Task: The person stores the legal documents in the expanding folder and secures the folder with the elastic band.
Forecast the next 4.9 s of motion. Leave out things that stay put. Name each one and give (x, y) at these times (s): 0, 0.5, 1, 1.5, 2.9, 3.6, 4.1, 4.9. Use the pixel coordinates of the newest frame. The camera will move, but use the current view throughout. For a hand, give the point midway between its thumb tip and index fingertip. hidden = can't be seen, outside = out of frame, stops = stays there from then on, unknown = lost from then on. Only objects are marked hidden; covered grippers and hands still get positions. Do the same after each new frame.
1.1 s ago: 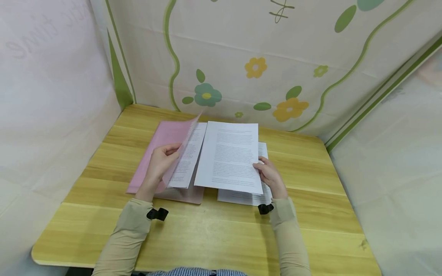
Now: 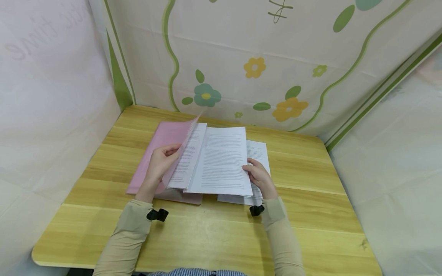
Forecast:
stack of printed documents: (220, 160) (218, 159) (215, 158) (212, 158) (208, 160) (204, 159) (202, 159) (198, 160)
right hand: (243, 163) (239, 161) (236, 160) (231, 159) (223, 161) (215, 159) (209, 158) (201, 160)

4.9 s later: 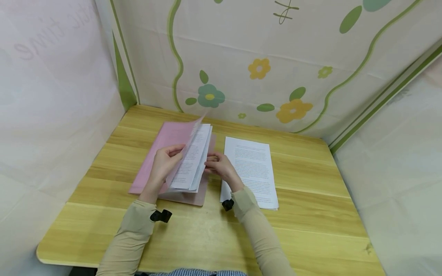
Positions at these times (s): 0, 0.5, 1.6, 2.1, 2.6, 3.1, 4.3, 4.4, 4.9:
right hand: (204, 160) (201, 162) (213, 162) (230, 163) (245, 167) (256, 169) (268, 177) stops

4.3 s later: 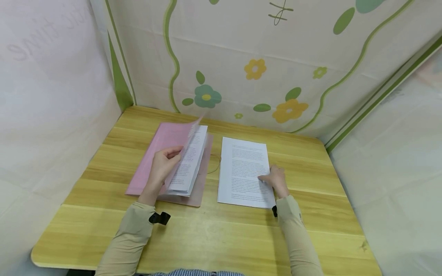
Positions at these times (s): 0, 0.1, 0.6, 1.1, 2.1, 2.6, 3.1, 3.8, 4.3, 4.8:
stack of printed documents: (245, 172) (245, 172) (246, 171) (245, 171) (248, 169) (251, 166) (244, 165) (234, 165) (227, 166) (222, 165)
right hand: (265, 177) (265, 177) (266, 177) (265, 177) (271, 173) (273, 171) (267, 172) (256, 171) (249, 170) (242, 169)

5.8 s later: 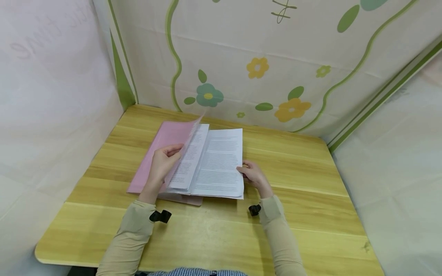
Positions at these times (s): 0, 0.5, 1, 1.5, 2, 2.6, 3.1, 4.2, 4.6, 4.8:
stack of printed documents: (218, 163) (214, 165) (213, 167) (211, 165) (209, 164) (207, 164) (206, 165) (202, 165) stops
right hand: (236, 166) (231, 165) (231, 166) (229, 164) (223, 164) (218, 163) (216, 162) (207, 163) stops

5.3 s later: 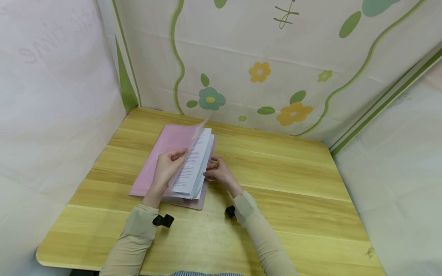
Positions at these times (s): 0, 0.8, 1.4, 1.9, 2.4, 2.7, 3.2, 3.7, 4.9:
pink expanding folder: (173, 166) (173, 165) (175, 164) (176, 165) (176, 164) (177, 164) (189, 165) (196, 167) (196, 167)
left hand: (184, 154) (194, 161) (202, 178) (202, 183) (191, 173) (184, 168) (192, 169) (200, 170) (200, 171)
right hand: (207, 166) (216, 169) (225, 166) (220, 166) (218, 165) (217, 165) (216, 164) (217, 166) (208, 165)

